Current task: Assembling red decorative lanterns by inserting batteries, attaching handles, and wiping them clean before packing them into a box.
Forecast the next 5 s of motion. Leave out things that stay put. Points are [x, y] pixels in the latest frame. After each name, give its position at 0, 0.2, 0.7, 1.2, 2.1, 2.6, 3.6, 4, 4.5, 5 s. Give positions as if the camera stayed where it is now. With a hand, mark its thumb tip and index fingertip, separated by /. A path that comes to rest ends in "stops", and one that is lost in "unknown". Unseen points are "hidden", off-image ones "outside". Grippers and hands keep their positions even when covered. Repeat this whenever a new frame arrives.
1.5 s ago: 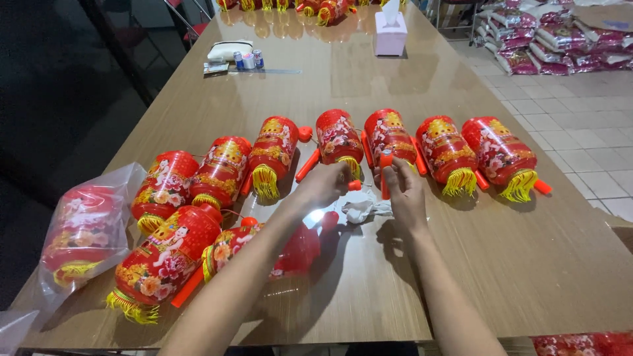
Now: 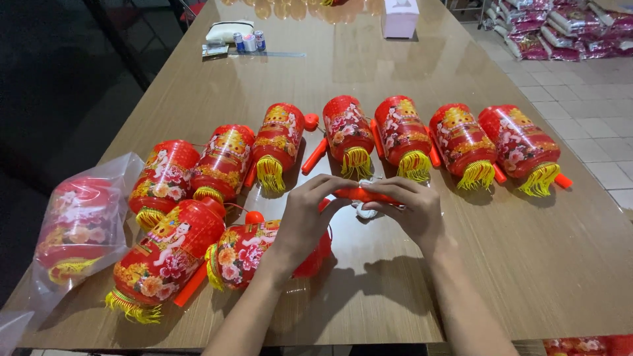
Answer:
small red handle cap: [342, 193] [342, 194] [341, 192] [338, 193] [333, 190] [344, 192] [339, 192] [340, 191] [331, 186] [331, 188]
left hand: [348, 198]/[358, 180] [348, 199]/[360, 180] [345, 200]/[355, 180] [344, 199]/[354, 181] [344, 198]/[350, 181] [348, 195]/[350, 188] [350, 199]/[355, 180] [347, 199]/[353, 183] [340, 193]/[345, 176] [342, 195]/[349, 178]
right hand: [366, 202]/[365, 187] [360, 203]/[362, 186] [361, 204]/[367, 188] [363, 198]/[365, 186] [358, 202]/[357, 182] [375, 197]/[377, 185] [365, 196]/[372, 187] [368, 195]/[366, 197] [356, 200]/[366, 171] [360, 195]/[367, 182]

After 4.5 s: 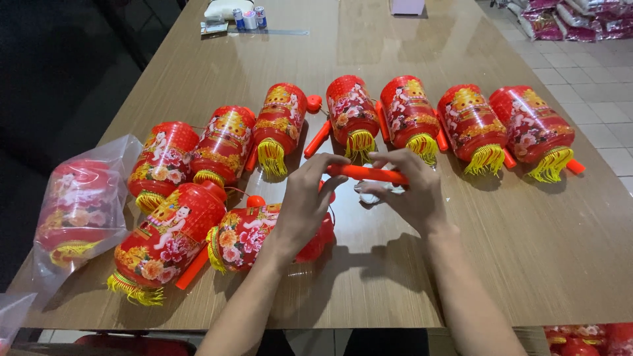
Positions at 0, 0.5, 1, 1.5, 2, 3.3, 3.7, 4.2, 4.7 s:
red lantern with yellow tassel: [259, 237] [259, 237] [259, 237] [259, 237] [259, 237] [326, 177] stops
small red handle cap: [334, 170] [334, 172] [335, 175] [340, 177] [348, 172] [363, 149] [367, 145] stops
left hand: [343, 178]/[349, 160] [346, 180]/[354, 161] [351, 184]/[353, 166] [352, 186]/[359, 169] [366, 189]/[365, 142] [287, 165]/[322, 158] stops
right hand: [360, 185]/[371, 154] [365, 180]/[372, 166] [371, 181]/[371, 165] [364, 184]/[354, 167] [366, 187]/[363, 181] [371, 165]/[373, 199] [376, 163]/[374, 196] [378, 163]/[360, 168] [378, 164]/[360, 167]

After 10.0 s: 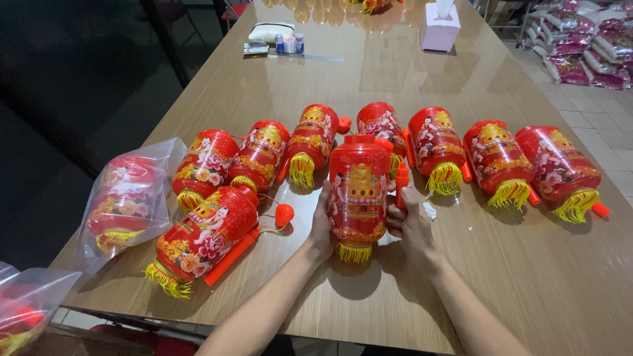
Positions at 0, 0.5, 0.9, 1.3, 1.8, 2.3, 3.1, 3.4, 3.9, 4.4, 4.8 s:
red lantern with yellow tassel: [358, 195] [355, 190] [361, 213] [352, 203] stops
red tube handle: [402, 190] [435, 177] [408, 205] [404, 209] [404, 208] [394, 205] [392, 205] [392, 203] [405, 192] [375, 207] [352, 193]
small red handle cap: [403, 168] [422, 151] [375, 197] [378, 207] [375, 207] [372, 204] [372, 204] [369, 202] [370, 214] [367, 264] [367, 264]
blue and white AA battery: hidden hidden hidden hidden hidden hidden hidden hidden [416, 173] [411, 213] [396, 192]
left hand: [324, 180]/[354, 178] [343, 205]/[334, 157] [362, 221]/[359, 173] [380, 214]/[373, 200] [379, 214]/[365, 206] [375, 212]/[363, 204] [376, 211]/[367, 201] [372, 208]/[364, 201] [375, 218]/[362, 211] [371, 214]/[365, 198] [341, 194]/[333, 180]
right hand: [406, 187]/[390, 190] [424, 182]/[440, 159] [395, 205]/[398, 193] [393, 213]/[394, 200] [388, 218]/[393, 192] [398, 203]/[393, 195] [397, 205]/[391, 198] [389, 205]/[399, 204] [394, 198]/[417, 165] [382, 210]/[389, 196] [401, 192]/[396, 182]

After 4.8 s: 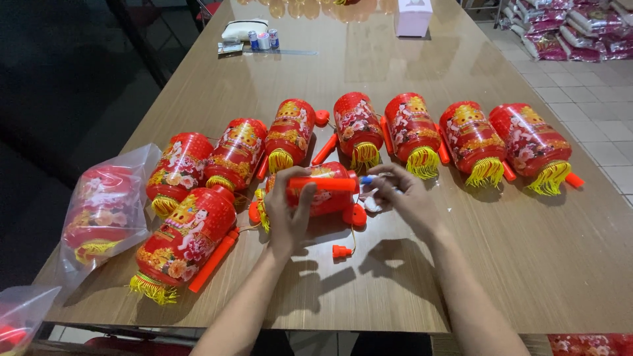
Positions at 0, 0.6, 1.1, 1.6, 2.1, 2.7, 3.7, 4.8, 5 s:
red tube handle: [324, 185] [330, 187] [330, 187] [333, 189] [382, 205] [400, 173] [379, 201] stops
small red handle cap: [341, 252] [341, 252] [341, 252] [341, 252] [341, 252] [356, 256] [343, 200] stops
blue and white AA battery: [369, 180] [402, 243] stops
blue and white AA battery: hidden [403, 217] [410, 202] [419, 232] stops
left hand: [313, 186]/[306, 174] [321, 188]/[314, 177] [321, 187]/[314, 177] [327, 190]/[321, 181] [360, 231]/[368, 220] [348, 257]/[358, 249] [349, 208]/[348, 192] [349, 204]/[350, 190] [346, 202]/[350, 190]
right hand: [374, 180]/[370, 171] [384, 244]/[388, 226] [405, 197]/[403, 173] [392, 224]/[408, 218] [374, 204]/[372, 194] [395, 174]/[393, 170] [369, 209]/[367, 197] [366, 206]/[370, 193] [367, 198]/[368, 189]

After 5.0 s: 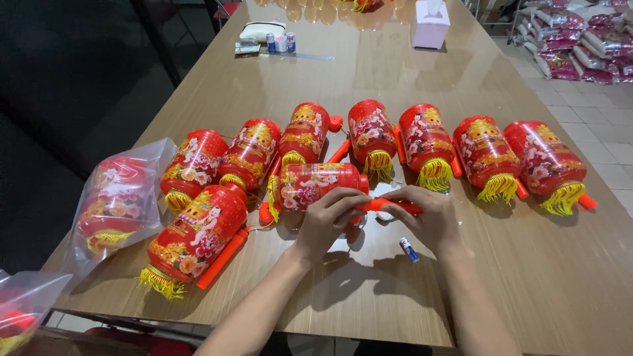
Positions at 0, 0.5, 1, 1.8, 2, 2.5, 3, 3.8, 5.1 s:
red lantern with yellow tassel: [318, 187] [318, 187] [318, 187] [318, 187] [318, 187] [320, 185] [320, 228] [278, 238] hidden
red tube handle: [395, 207] [393, 206] [395, 199] [394, 199] [391, 205] [408, 181] [357, 235] [294, 285] hidden
small red handle cap: [364, 205] [362, 203] [356, 197] [355, 199] [358, 202] [381, 172] [367, 197] [311, 253] hidden
left hand: [363, 208]/[368, 196] [366, 209]/[369, 195] [360, 202]/[365, 190] [364, 205]/[364, 192] [363, 208]/[363, 196] [310, 209]/[328, 168] [316, 223]/[293, 191] [288, 253]/[264, 215] outside
right hand: [383, 206]/[385, 196] [385, 205]/[388, 206] [385, 209]/[395, 180] [389, 208]/[393, 192] [391, 202]/[392, 219] [426, 177]/[424, 209] [361, 236]/[358, 225] [295, 267]/[316, 246] outside

